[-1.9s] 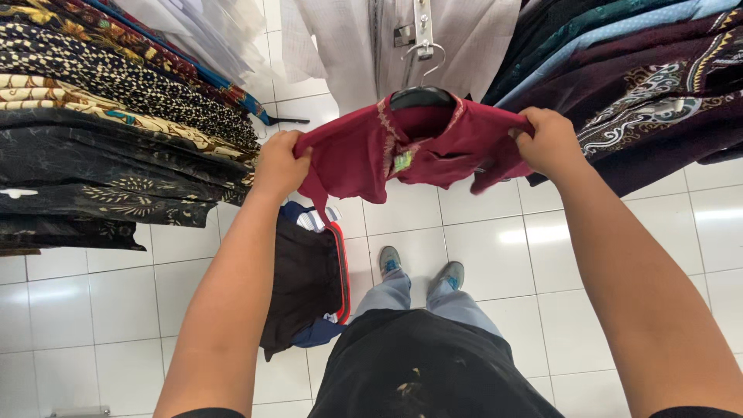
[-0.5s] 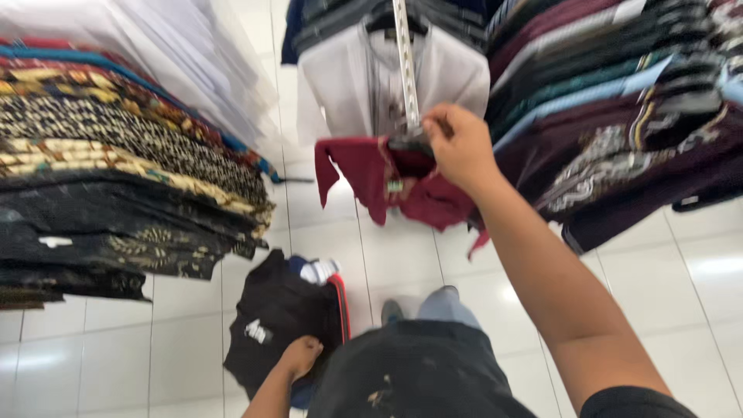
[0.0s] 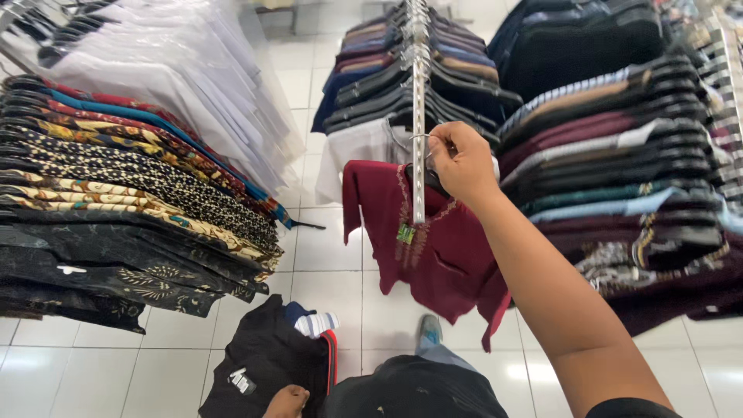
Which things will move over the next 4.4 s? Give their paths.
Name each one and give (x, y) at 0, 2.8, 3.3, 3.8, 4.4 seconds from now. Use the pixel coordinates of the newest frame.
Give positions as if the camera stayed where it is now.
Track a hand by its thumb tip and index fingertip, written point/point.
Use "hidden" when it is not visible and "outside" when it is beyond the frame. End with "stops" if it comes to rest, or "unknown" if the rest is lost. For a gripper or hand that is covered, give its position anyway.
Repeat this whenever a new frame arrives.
maroon embroidered shirt on a hanger: (424, 238) (409, 183) stops
black plastic hanger: hidden (470, 68) (553, 59) (591, 188) (417, 234)
right hand: (437, 147)/(434, 149) (465, 65)/(462, 74) (550, 61)/(548, 64) (593, 184)/(591, 194) (425, 225)/(425, 227)

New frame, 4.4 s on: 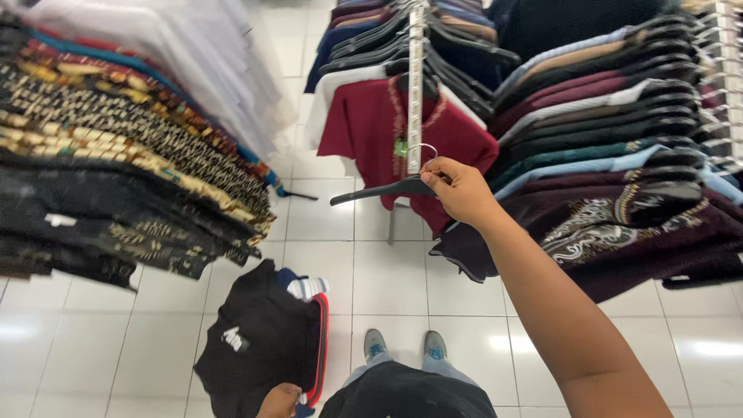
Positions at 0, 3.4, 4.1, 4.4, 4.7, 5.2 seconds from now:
dark brown button shirt: (258, 339) (228, 344) (377, 322) (414, 308) (383, 243) (373, 251)
left hand: (300, 392)/(302, 399) (221, 350)/(202, 349) (337, 268)/(297, 273) (329, 235)/(282, 233) (305, 207)/(303, 189) (320, 257)/(330, 237)
right hand: (426, 181)/(425, 183) (469, 346)/(462, 335) (435, 278)/(417, 256) (429, 282)/(423, 235) (462, 227)/(453, 223) (443, 237)/(439, 230)

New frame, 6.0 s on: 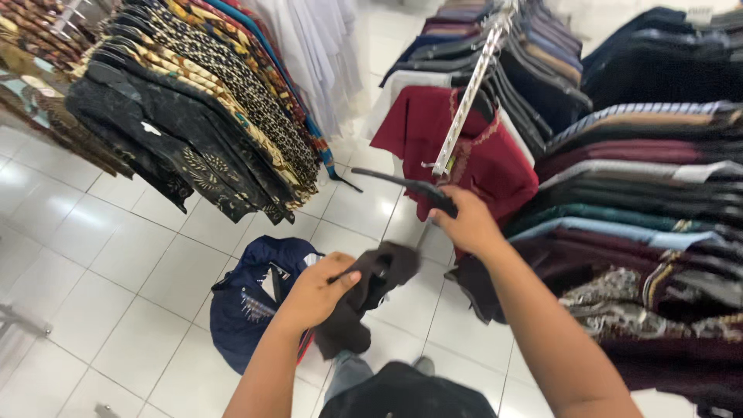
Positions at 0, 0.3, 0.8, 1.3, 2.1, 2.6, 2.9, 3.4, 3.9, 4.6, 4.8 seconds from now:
black plastic hanger: (434, 195) (430, 198) (466, 208) (489, 211) (442, 210) (409, 216) (441, 211) (406, 233) (388, 218) (356, 192) (356, 185)
dark brown button shirt: (362, 290) (359, 323) (350, 305) (328, 250) (290, 238) (309, 243) (350, 244) (398, 277) (385, 284) (386, 275) (381, 262)
left hand: (360, 280)/(365, 275) (354, 284)/(363, 285) (337, 256)/(345, 254) (324, 209)/(329, 211) (321, 205)/(328, 201) (355, 208)/(363, 201) (338, 218)/(317, 200) (412, 261)/(393, 232) (407, 246)/(375, 223) (371, 215)/(350, 201) (369, 207)/(346, 194)
right hand: (434, 219)/(441, 196) (438, 210)/(437, 195) (477, 220)/(472, 208) (502, 227)/(499, 212) (447, 226)/(446, 211) (400, 226)/(401, 217) (440, 222)/(442, 209) (426, 266)/(425, 240) (458, 274)/(452, 255) (473, 276)/(458, 246) (470, 266)/(454, 239)

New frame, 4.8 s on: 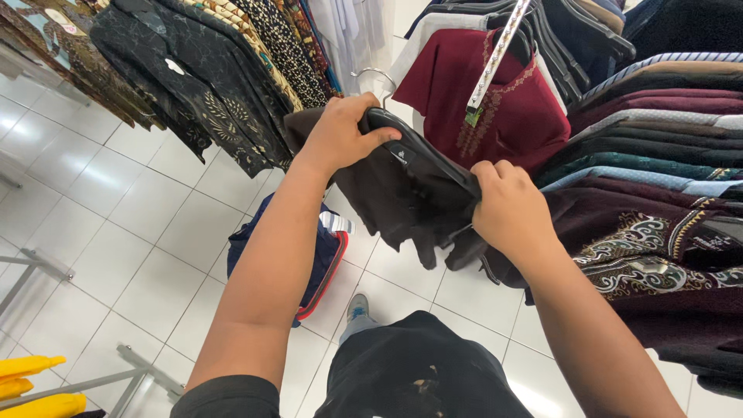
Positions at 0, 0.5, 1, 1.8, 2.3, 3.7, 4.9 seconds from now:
black plastic hanger: (383, 123) (388, 116) (394, 106) (460, 158) stops
dark brown button shirt: (406, 197) (421, 182) (438, 186) (428, 192) (433, 198) (438, 186) (383, 277)
left hand: (399, 139)/(377, 125) (409, 131)/(380, 116) (412, 119)/(386, 105) (436, 157)/(442, 143) (442, 166)/(450, 144) (309, 296)/(312, 295) (396, 326)/(397, 328)
right hand: (494, 207)/(480, 180) (467, 201)/(465, 202) (520, 191)/(522, 183) (457, 162)/(472, 168) (460, 163)/(472, 165) (430, 239)/(433, 232) (411, 335)/(409, 333)

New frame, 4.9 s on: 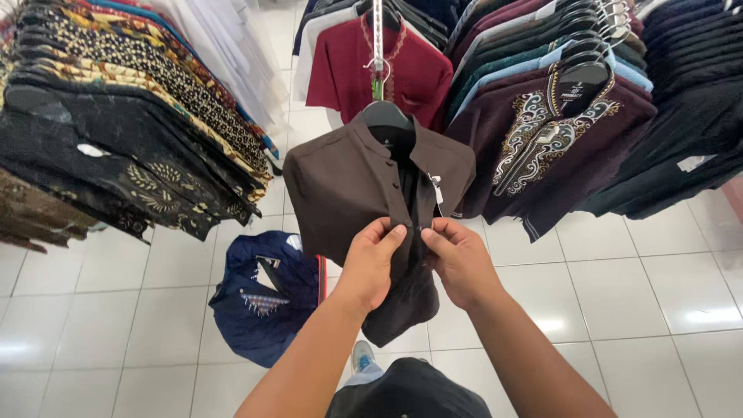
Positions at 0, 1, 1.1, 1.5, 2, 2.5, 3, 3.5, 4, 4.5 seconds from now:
dark brown button shirt: (383, 203) (365, 188) (364, 189) (389, 193) (427, 185) (430, 183) (406, 184) (389, 185) (376, 182) (369, 178)
left hand: (411, 229)/(413, 230) (383, 221)/(390, 229) (386, 222)/(392, 230) (417, 232)/(421, 239) (466, 227)/(459, 228) (450, 211)/(456, 228) (441, 236)/(434, 247) (391, 221)/(379, 208) (372, 202)/(369, 199) (367, 197)/(375, 198)
right hand: (424, 238)/(422, 238) (397, 228)/(400, 232) (401, 227)/(402, 231) (432, 237)/(430, 232) (467, 226)/(471, 224) (457, 222)/(461, 216) (432, 207)/(439, 200) (427, 203)/(425, 202) (408, 208)/(409, 208) (384, 207)/(386, 208)

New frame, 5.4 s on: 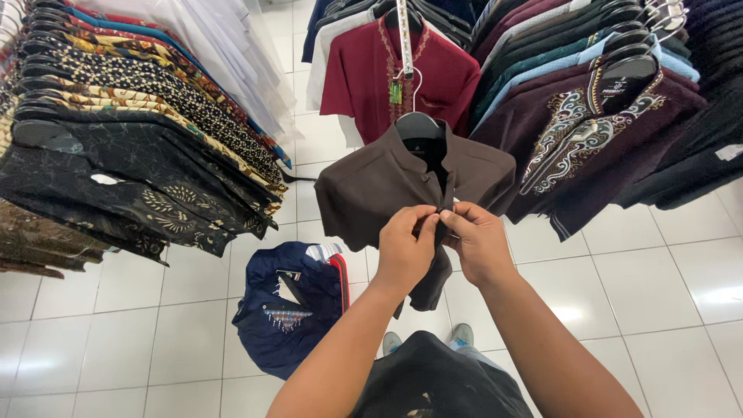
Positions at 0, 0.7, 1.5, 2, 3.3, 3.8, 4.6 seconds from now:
dark brown button shirt: (414, 195) (455, 185) (471, 175) (470, 176) (453, 177) (448, 171) (431, 173)
left hand: (435, 220)/(434, 218) (476, 205)/(477, 207) (483, 192)/(492, 199) (487, 195)/(495, 201) (431, 179)/(438, 178) (437, 164)/(440, 165) (440, 158)/(445, 160)
right hand: (440, 218)/(442, 220) (486, 212)/(485, 206) (491, 197)/(494, 192) (495, 196)/(496, 192) (492, 175)/(489, 171) (481, 179)/(489, 156) (453, 165)/(475, 159)

